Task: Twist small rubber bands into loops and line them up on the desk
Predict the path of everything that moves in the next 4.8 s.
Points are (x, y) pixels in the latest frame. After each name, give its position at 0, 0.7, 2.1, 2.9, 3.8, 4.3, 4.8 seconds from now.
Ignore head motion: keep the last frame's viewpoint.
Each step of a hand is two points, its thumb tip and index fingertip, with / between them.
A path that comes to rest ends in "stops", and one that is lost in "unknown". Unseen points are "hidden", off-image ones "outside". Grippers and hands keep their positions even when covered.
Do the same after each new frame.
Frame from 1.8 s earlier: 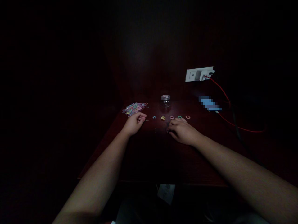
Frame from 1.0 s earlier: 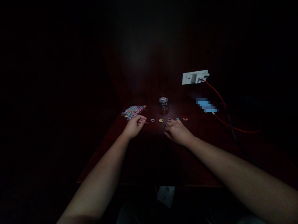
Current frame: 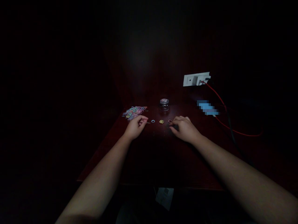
small green band: (149, 123) (170, 123) (171, 126) stops
left hand: (148, 122)/(148, 120) (168, 125)/(168, 120) (168, 127)/(169, 122) (167, 126)/(168, 123) (168, 126)/(167, 125) (168, 127)/(169, 126) (169, 128)/(169, 126)
right hand: (171, 128)/(169, 126) (173, 125)/(171, 125) (174, 127)/(173, 129) (174, 127)/(174, 129) (173, 129)/(173, 132) stops

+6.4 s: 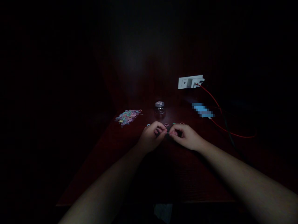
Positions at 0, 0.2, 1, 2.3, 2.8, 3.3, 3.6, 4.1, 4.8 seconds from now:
left hand: (166, 132)/(165, 130) (166, 132)/(165, 130) (166, 132)/(164, 130) (164, 134)/(164, 130) (163, 132)/(163, 130) (161, 134)/(163, 130) (159, 138)/(163, 135) stops
right hand: (171, 135)/(170, 137) (171, 135)/(171, 137) (171, 134)/(171, 137) (172, 136)/(171, 137) (174, 135)/(173, 137) (172, 137)/(172, 138) (171, 136)/(172, 138) (166, 136)/(167, 137) (164, 138)/(165, 140)

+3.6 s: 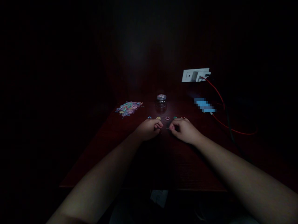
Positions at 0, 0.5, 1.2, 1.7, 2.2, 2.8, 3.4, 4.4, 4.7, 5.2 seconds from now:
small green band: (168, 129) hidden hidden hidden hidden (175, 131) stops
right hand: (171, 129)/(172, 131) (166, 129)/(167, 130) (164, 131)/(165, 133) (164, 135)/(163, 135) (177, 122)/(176, 124) (184, 116)/(182, 118) stops

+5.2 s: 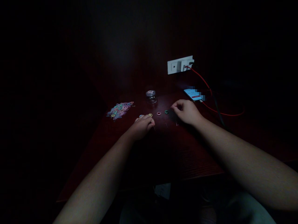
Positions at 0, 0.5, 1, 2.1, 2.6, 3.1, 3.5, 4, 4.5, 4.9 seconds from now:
left hand: (153, 124)/(153, 126) (153, 125)/(158, 123) (153, 127)/(156, 128) (155, 127)/(156, 129) (152, 125)/(156, 124) (131, 116)/(125, 116) (121, 120)/(119, 116) (118, 118)/(120, 116) unknown

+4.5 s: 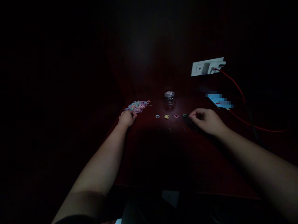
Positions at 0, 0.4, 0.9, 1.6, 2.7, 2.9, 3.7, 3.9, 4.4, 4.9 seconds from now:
right hand: (190, 116)/(191, 119) (192, 115)/(191, 118) (194, 113)/(193, 115) (180, 125)/(179, 123) (183, 124)/(184, 127) (183, 125)/(184, 127) (183, 123)/(182, 124) stops

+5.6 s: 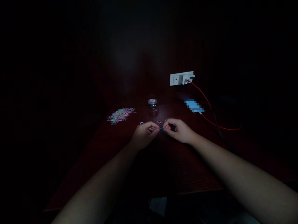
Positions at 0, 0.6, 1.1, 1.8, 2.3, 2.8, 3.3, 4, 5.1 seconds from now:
small blue band: (161, 129) (161, 129) (161, 129) (161, 130) (161, 131) (161, 130) (160, 130) (158, 129) (143, 135)
left hand: (159, 130)/(159, 129) (160, 130)/(159, 129) (159, 130)/(160, 129) (159, 129)/(159, 130) (159, 130)/(160, 131) (158, 129)/(159, 131) (158, 130)/(158, 131) (156, 129)/(156, 130) (139, 133)/(142, 133)

